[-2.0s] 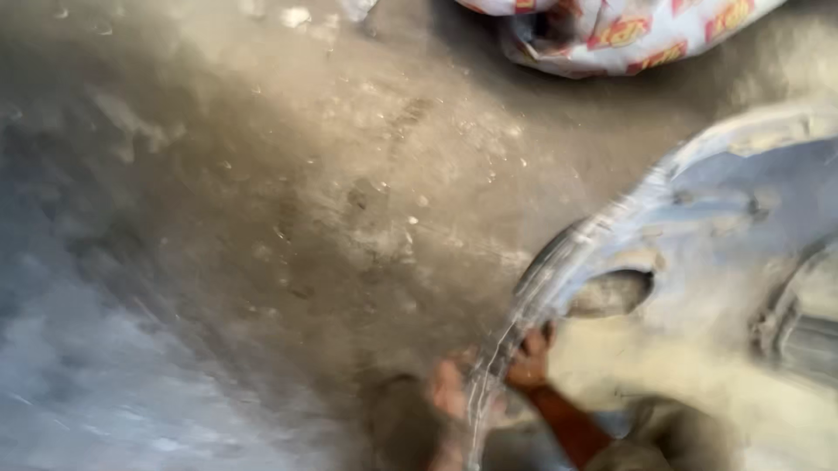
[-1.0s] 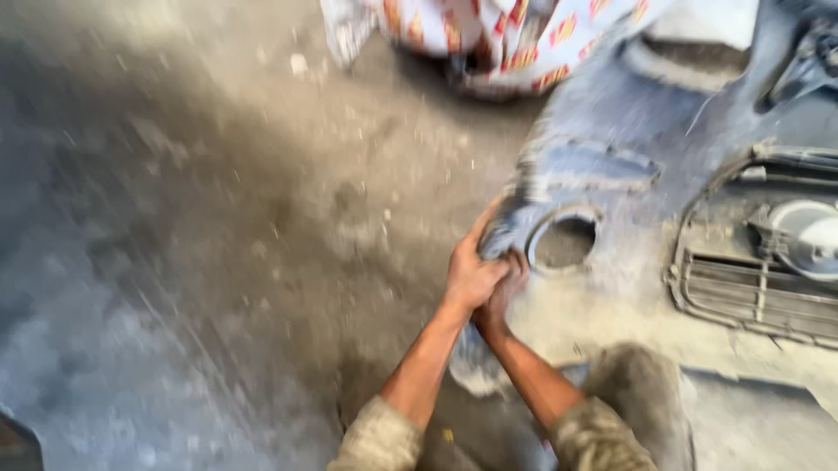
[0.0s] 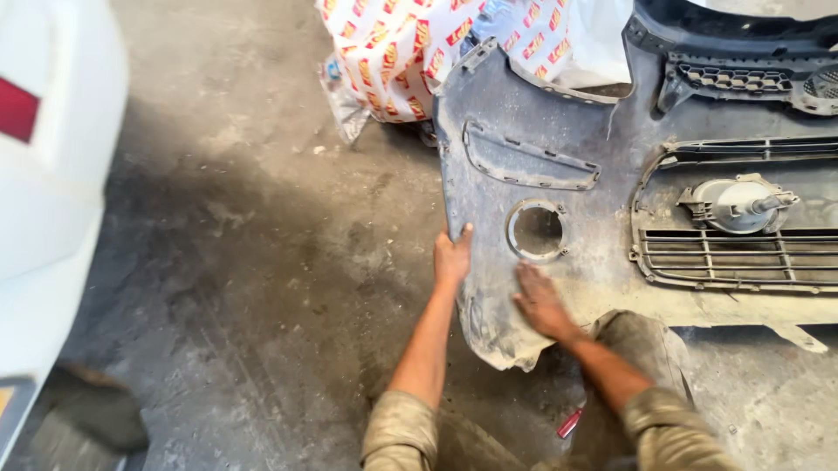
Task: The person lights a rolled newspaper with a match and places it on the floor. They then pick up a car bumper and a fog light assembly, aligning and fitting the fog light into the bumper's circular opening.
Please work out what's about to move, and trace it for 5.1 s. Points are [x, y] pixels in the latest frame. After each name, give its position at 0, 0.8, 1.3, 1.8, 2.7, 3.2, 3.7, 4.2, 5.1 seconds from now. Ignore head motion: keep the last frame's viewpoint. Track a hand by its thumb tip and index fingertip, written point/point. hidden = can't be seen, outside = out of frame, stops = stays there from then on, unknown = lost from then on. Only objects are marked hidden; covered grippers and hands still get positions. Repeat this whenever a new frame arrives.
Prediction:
dusty gray car bumper: [635, 196] [682, 236] [716, 266] [791, 358] [743, 337] [648, 303] [597, 262] [591, 259] [588, 273]
left hand: [472, 224]/[461, 224] [526, 397]/[521, 384] outside/[475, 455] [569, 364]/[555, 314] [655, 355]/[577, 289] [486, 348]/[479, 337] [467, 346]/[464, 339] [461, 340]/[460, 334] [486, 372]/[483, 350]
right hand: [513, 294]/[518, 265] [467, 353]/[465, 327] [550, 341]/[559, 336] outside [829, 395]/[819, 398] outside/[555, 445] [473, 371]/[497, 315] [474, 358]/[495, 291] [475, 362]/[490, 296]

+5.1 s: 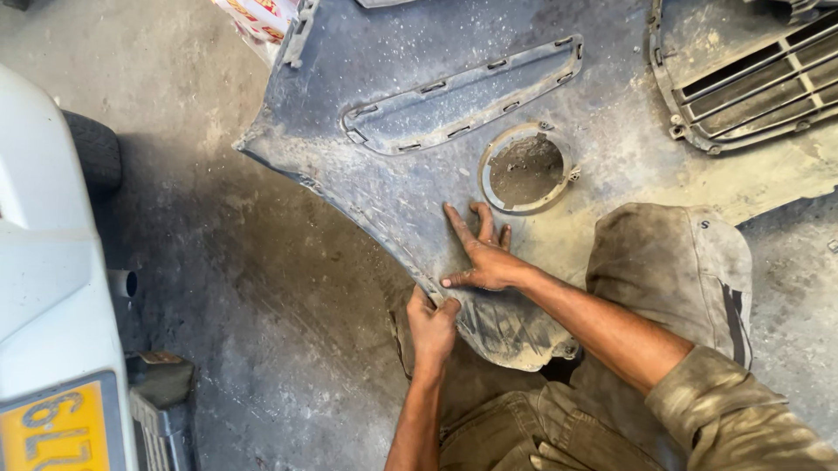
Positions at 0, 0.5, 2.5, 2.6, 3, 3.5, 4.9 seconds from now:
dusty gray car bumper: [576, 131] [584, 128] hidden hidden [631, 254] [611, 377] [490, 311]

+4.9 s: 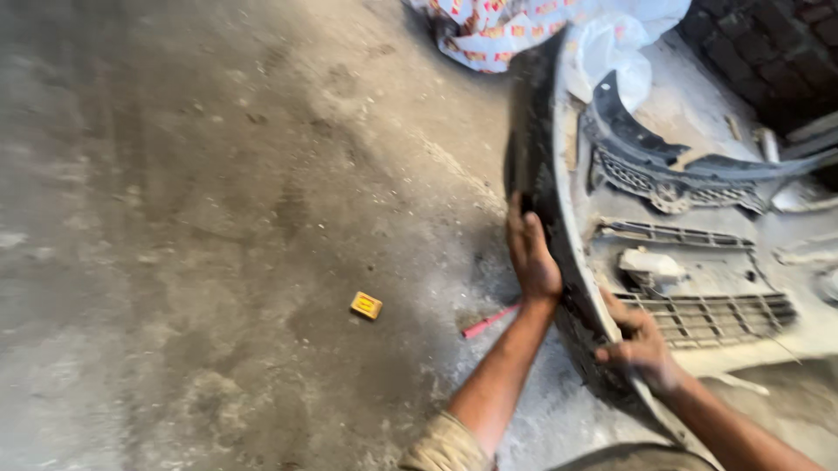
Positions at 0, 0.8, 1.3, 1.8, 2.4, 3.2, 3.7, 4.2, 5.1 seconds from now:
dusty gray car bumper: [648, 249] [684, 264] [696, 278] [644, 252] [640, 208] [614, 155] [624, 149] [619, 181] [641, 172]
fog light assembly: [651, 270] [651, 270] [651, 270] [651, 270] [661, 242] [593, 201] [613, 181] [609, 186] [604, 200]
left hand: [532, 217]/[518, 193] [544, 232]/[514, 204] [527, 275]/[504, 213] [500, 218]/[488, 183] [545, 220]/[517, 150] [535, 214]/[498, 152] [569, 209]/[522, 161] [554, 220]/[520, 177] [569, 216]/[527, 172]
right hand: [606, 361]/[577, 314] [546, 221]/[531, 224] [533, 305]/[525, 293] [610, 316]/[636, 298] [626, 267]/[648, 258] [579, 220]/[558, 224] [592, 210]/[578, 211] [564, 242]/[566, 226] [569, 266]/[569, 247]

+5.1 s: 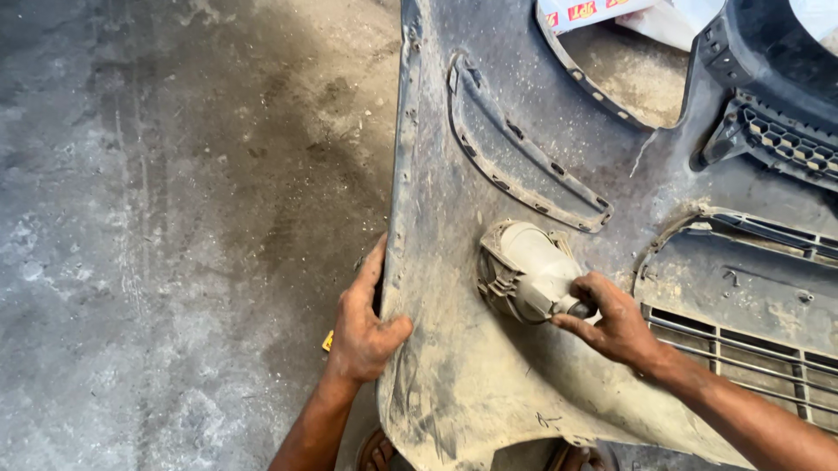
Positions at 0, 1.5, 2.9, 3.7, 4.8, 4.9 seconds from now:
dusty gray car bumper: [622, 229] [637, 259] [654, 260] [639, 244] [614, 199] [609, 200]
fog light assembly: [530, 273] [512, 252] [510, 261] [515, 254] [585, 257] [575, 258]
left hand: [399, 320]/[388, 234] [391, 309]/[387, 230] [382, 298]/[361, 218] [395, 280]/[385, 236] [413, 297]/[396, 243] [412, 298]/[396, 241]
right hand: [555, 321]/[570, 291] [545, 292]/[552, 262] [526, 279]/[537, 261] [523, 290]/[550, 219] [598, 285]/[613, 210] [588, 293]/[611, 210]

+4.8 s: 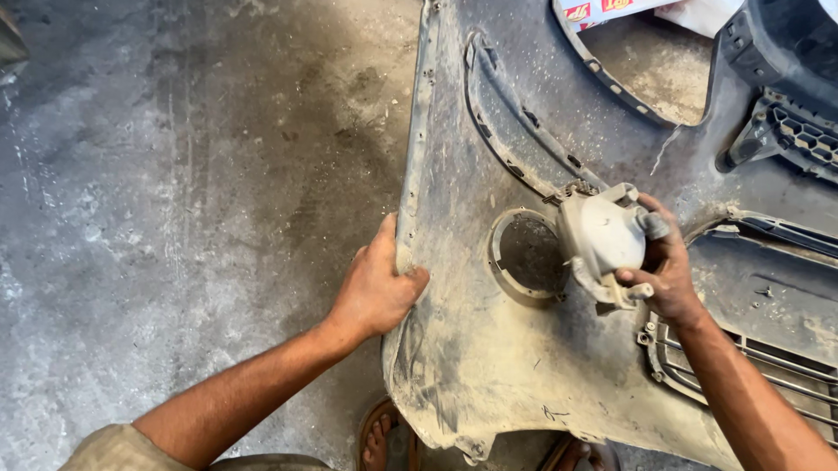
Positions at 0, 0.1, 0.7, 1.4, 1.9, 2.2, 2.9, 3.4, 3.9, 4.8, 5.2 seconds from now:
dusty gray car bumper: [635, 183] [632, 184] [629, 200] [627, 215] [615, 194] [616, 188] [617, 214] [592, 232] stops
fog light assembly: [605, 245] [593, 245] [568, 249] [531, 252] [526, 259] [518, 264] [518, 245] [475, 239] [500, 244] [517, 244] [513, 242]
left hand: [421, 267]/[409, 215] [420, 267]/[409, 212] [418, 266]/[405, 211] [413, 275]/[401, 212] [404, 288]/[393, 221] [401, 298]/[387, 221] [399, 270]/[372, 181] [452, 274]/[478, 173] [506, 264]/[526, 205] stops
right hand: [614, 273]/[639, 198] [603, 280]/[636, 198] [574, 287]/[601, 212] [530, 293]/[557, 228] [535, 290]/[563, 237] [532, 279]/[547, 238] [530, 275]/[546, 217] [519, 287]/[521, 266] [506, 294]/[509, 279] [547, 264]/[545, 261] [684, 294]/[687, 290]

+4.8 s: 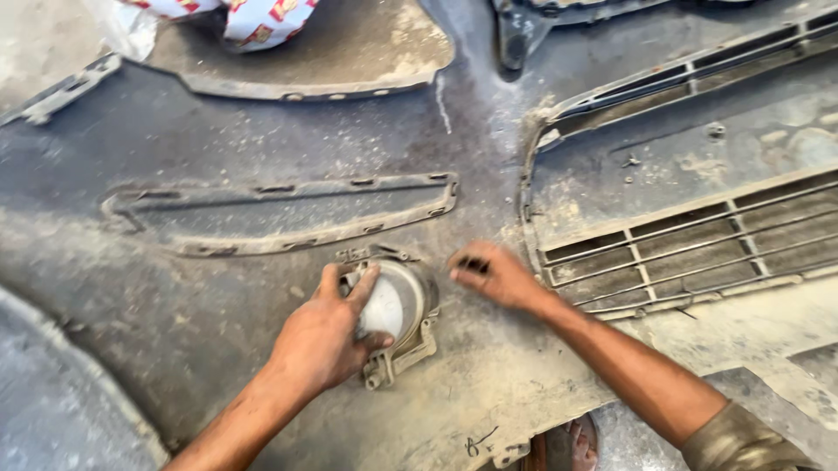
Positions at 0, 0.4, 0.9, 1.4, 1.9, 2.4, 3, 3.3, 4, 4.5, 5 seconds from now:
fog light assembly: [386, 314] [383, 312] [391, 308] [396, 314] [394, 323] [392, 324] [394, 326] [393, 325] [395, 321] [397, 321] [402, 320]
small metal screw: [630, 162] [630, 162] [637, 154] [503, 215] [399, 271] [388, 272] [387, 279] [390, 277] [394, 274] [413, 272] [413, 272]
left hand: [387, 346]/[373, 263] [382, 345]/[369, 263] [392, 340]/[376, 260] [404, 352]/[384, 263] [401, 365]/[378, 273] [404, 365]/[380, 273] [404, 367]/[380, 275] [403, 366]/[378, 275] [408, 361]/[382, 273] stops
right hand: [456, 274]/[454, 269] [623, 182]/[624, 175] [649, 158]/[649, 152] [536, 211]/[531, 205] [422, 266]/[417, 265] [415, 271]/[410, 265] [416, 284]/[412, 267] [420, 280]/[409, 266] [420, 275]/[418, 264] [530, 202]/[521, 191] [655, 173]/[657, 165]

